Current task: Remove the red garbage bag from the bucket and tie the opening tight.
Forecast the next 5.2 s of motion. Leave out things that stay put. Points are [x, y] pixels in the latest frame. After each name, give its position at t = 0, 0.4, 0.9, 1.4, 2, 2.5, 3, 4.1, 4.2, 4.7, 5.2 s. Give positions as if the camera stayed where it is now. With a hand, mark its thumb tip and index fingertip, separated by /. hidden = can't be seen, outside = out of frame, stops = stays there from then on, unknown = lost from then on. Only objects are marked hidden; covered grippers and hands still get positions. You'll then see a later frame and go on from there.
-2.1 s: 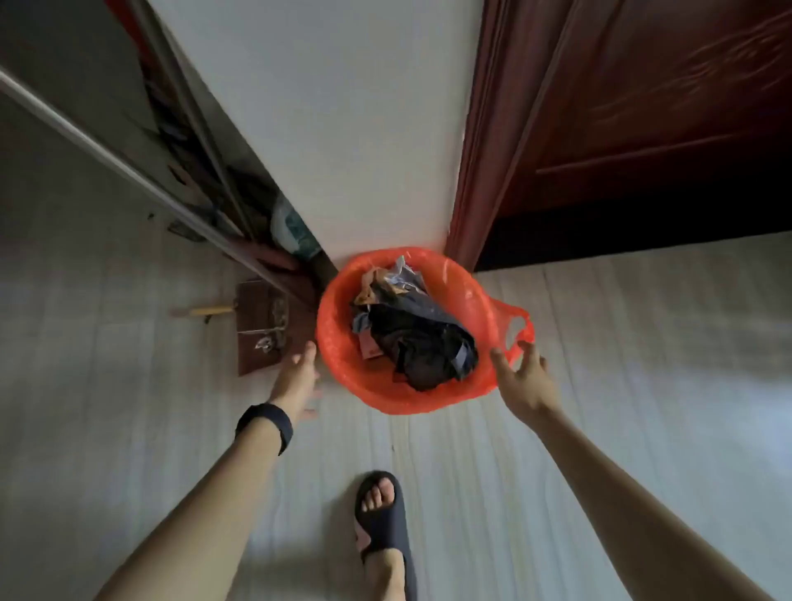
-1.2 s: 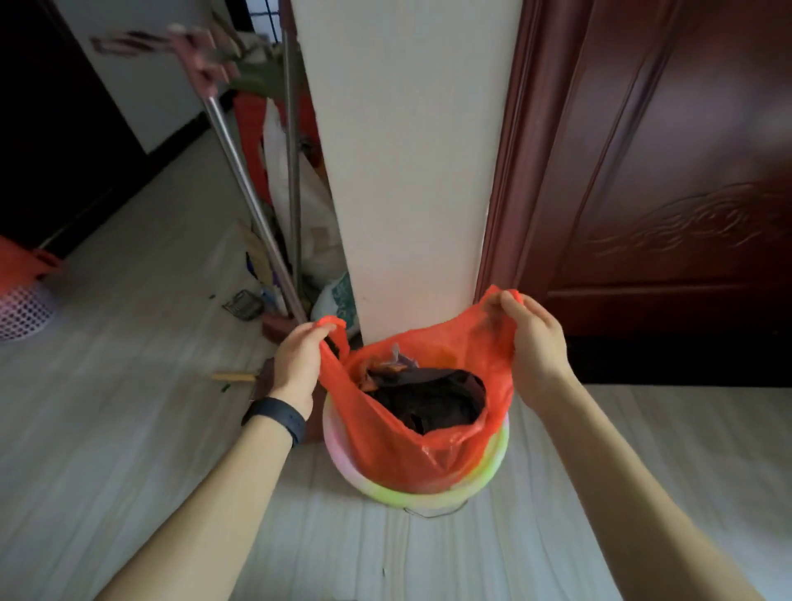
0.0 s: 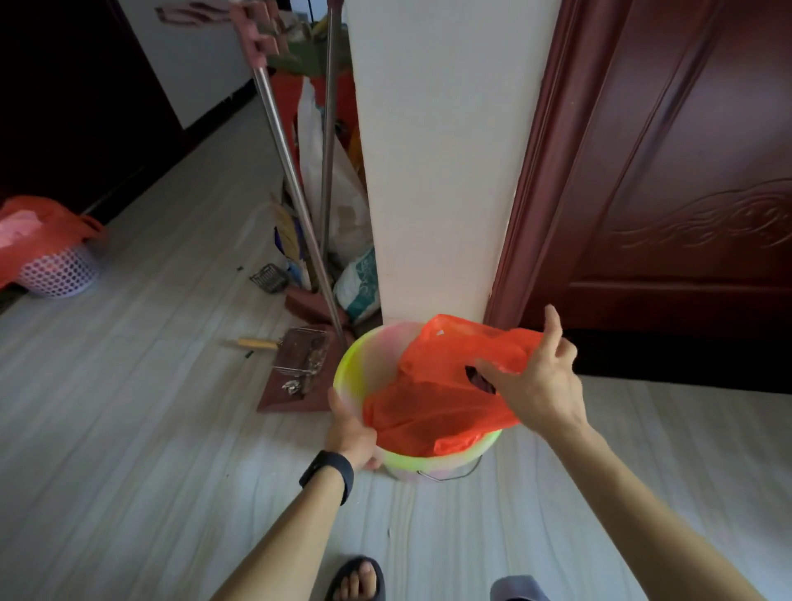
red garbage bag with dark trash: [439, 390] [440, 394] [563, 295] [753, 559] outside outside outside outside outside outside outside
left hand: [372, 427]/[340, 388] [375, 429]/[343, 391] [422, 371]/[403, 338] [731, 494]/[741, 451] [722, 471]/[739, 515] outside outside outside outside outside outside
right hand: [477, 357]/[545, 315] [470, 355]/[479, 374] [670, 218]/[647, 238] outside outside outside outside outside outside outside outside

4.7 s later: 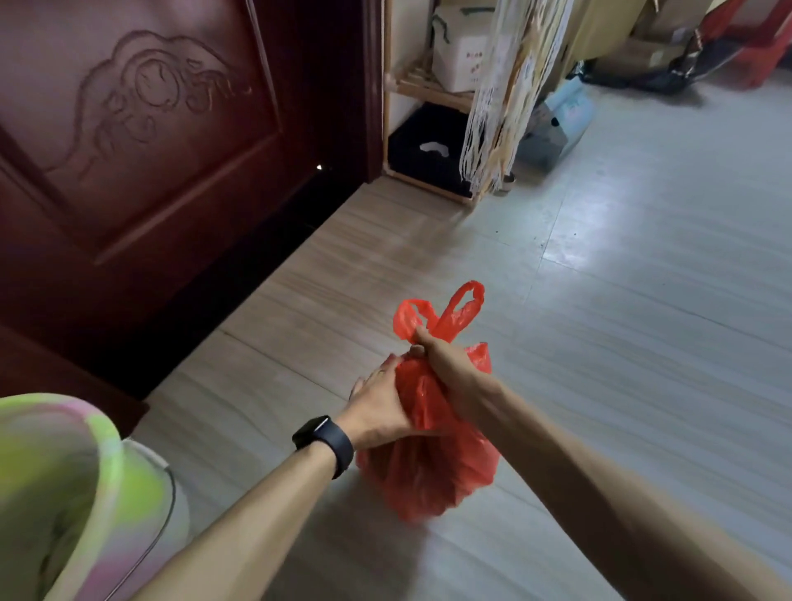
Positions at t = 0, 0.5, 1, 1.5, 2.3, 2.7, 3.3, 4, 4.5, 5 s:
red garbage bag with dark trash: [429, 440] [395, 443] [390, 435] [390, 437] [386, 442] [386, 439] [393, 442] [389, 451] [392, 458] [400, 458]
left hand: [448, 429]/[423, 355] [399, 406]/[390, 370] [377, 340]/[387, 371] [365, 346]/[371, 344] [367, 340]/[367, 356] [350, 340]/[369, 359] [383, 371]/[387, 362] [396, 399]/[388, 412] [380, 385]/[372, 395] [409, 375]/[413, 390]
right hand: [409, 324]/[410, 348] [389, 367]/[385, 375] [409, 356]/[396, 354] [371, 346]/[370, 355] [419, 337]/[401, 358] [420, 346]/[408, 354] [399, 364]/[386, 373] [409, 348]/[388, 381] [410, 401]/[410, 386] [415, 352]/[429, 374]

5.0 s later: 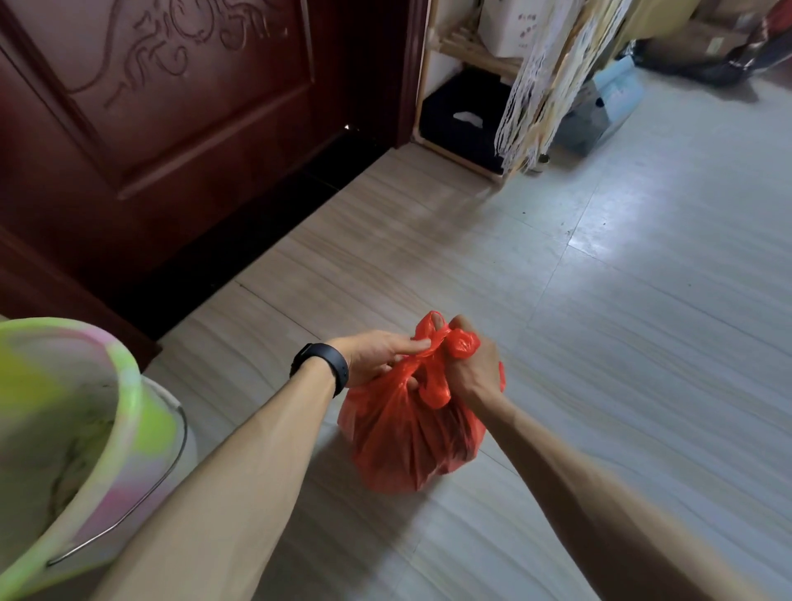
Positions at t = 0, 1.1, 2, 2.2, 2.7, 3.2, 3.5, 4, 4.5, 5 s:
red garbage bag with dark trash: [412, 424] [386, 378] [374, 364] [381, 359] [419, 367] [397, 438] [402, 434] [409, 438] [409, 438] [402, 452]
left hand: [430, 343]/[431, 359] [319, 319]/[319, 311] [275, 314]/[265, 347] [338, 303]/[330, 336] [409, 308]/[401, 313] [405, 341]/[392, 352] [415, 343]/[406, 346] [412, 355]/[406, 356] [438, 364]/[430, 361] [421, 382]/[417, 387]
right hand: [438, 321]/[448, 345] [468, 360]/[462, 379] [429, 312]/[427, 320] [429, 319]/[425, 326] [436, 301]/[438, 312] [417, 357]/[406, 361] [422, 344]/[419, 358] [415, 331]/[418, 355] [439, 338]/[428, 349] [428, 392]/[422, 380]

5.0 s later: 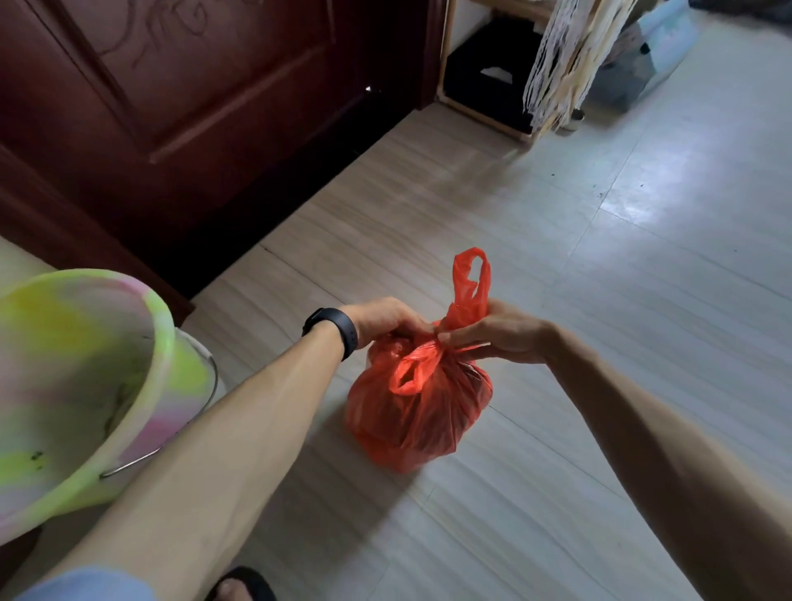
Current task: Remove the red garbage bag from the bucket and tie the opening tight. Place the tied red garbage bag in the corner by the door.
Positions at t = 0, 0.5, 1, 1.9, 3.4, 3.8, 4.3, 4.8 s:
red garbage bag with dark trash: [418, 403] [428, 397] [429, 372] [418, 359] [449, 328] hidden hidden hidden
left hand: [438, 337]/[434, 342] [429, 312]/[428, 320] [437, 296]/[434, 304] [398, 299]/[396, 299] [440, 340]/[429, 331] unknown
right hand: [443, 346]/[438, 336] [436, 322]/[444, 298] [449, 305]/[451, 301] [461, 299]/[465, 301] [492, 280]/[499, 300] unknown

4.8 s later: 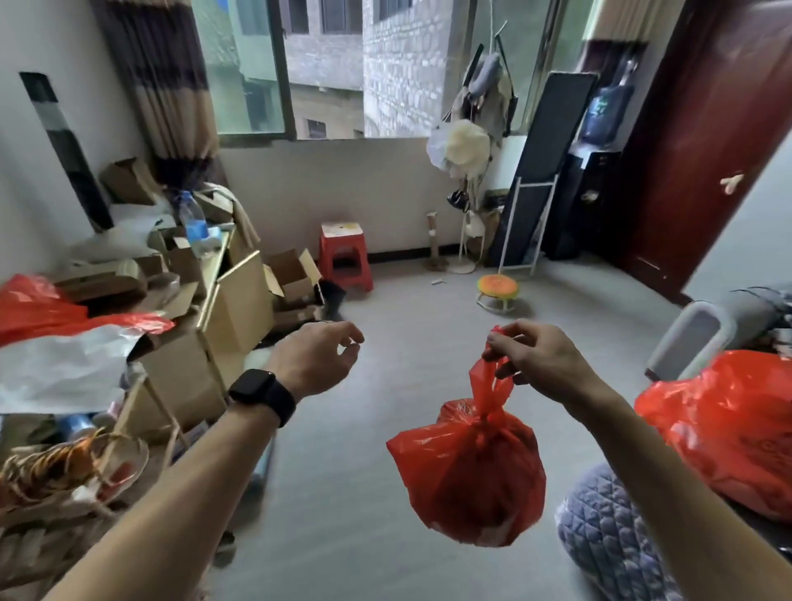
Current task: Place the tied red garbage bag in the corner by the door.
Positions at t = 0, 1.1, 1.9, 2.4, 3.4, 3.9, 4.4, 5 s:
red garbage bag with dark trash: [473, 468] [522, 190] [609, 170] [659, 171] [737, 246] [738, 279] [761, 221] hidden
left hand: [356, 344]/[363, 339] [489, 168]/[492, 170] [599, 153]/[602, 156] [659, 163]/[662, 166] [741, 216]/[755, 209] [733, 239]/[753, 230] [745, 209]/[750, 210] [681, 152]/[678, 150]
right hand: [489, 336]/[488, 346] [542, 165]/[541, 172] [626, 158]/[625, 163] [687, 163]/[684, 167] [746, 245]/[742, 248] [749, 278]/[754, 280] [764, 218]/[761, 217] [716, 146]/[712, 147]

